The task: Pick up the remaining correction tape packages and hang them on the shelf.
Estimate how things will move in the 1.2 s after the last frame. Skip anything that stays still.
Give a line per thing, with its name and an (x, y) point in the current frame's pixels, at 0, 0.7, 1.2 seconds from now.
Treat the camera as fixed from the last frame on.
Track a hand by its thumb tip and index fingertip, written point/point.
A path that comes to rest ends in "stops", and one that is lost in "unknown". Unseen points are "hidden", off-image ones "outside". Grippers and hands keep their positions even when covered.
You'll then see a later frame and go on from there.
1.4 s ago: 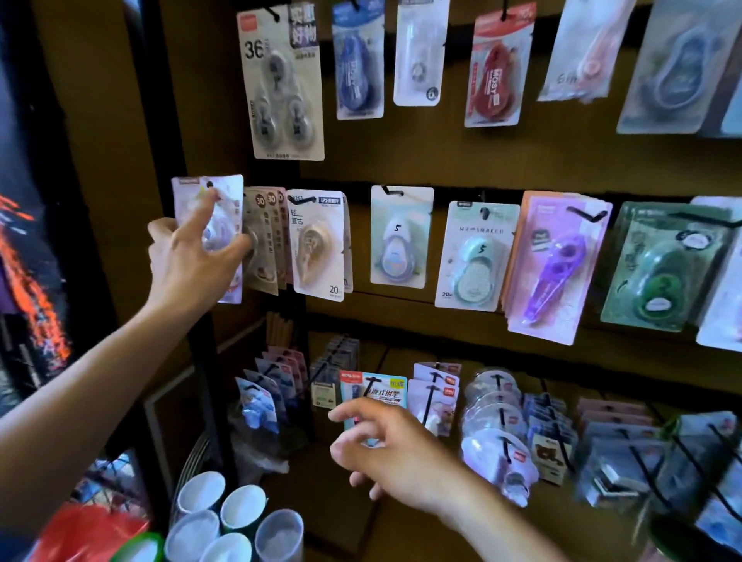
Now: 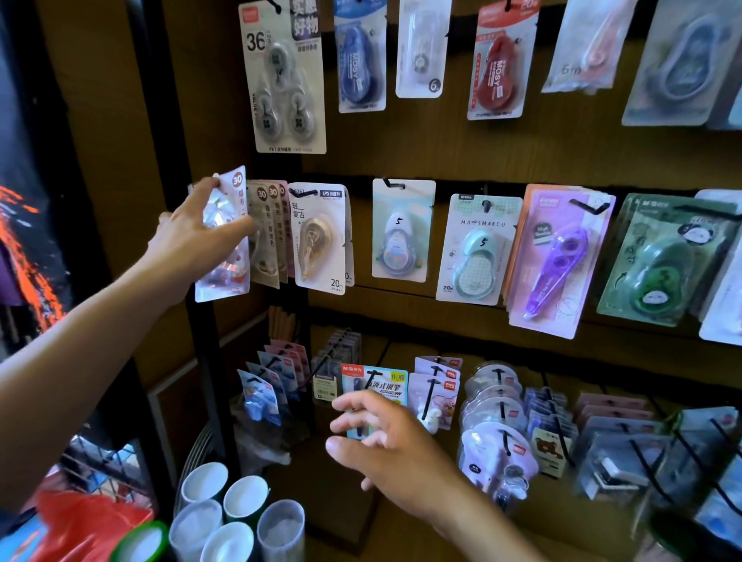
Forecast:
white correction tape package marked 30: (223, 233) (250, 233) (246, 232)
left hand: (258, 218)/(222, 173) (297, 249)/(260, 205) (279, 259)/(243, 207)
right hand: (330, 444)/(327, 406) (381, 436)/(377, 408) (425, 441)/(420, 412)

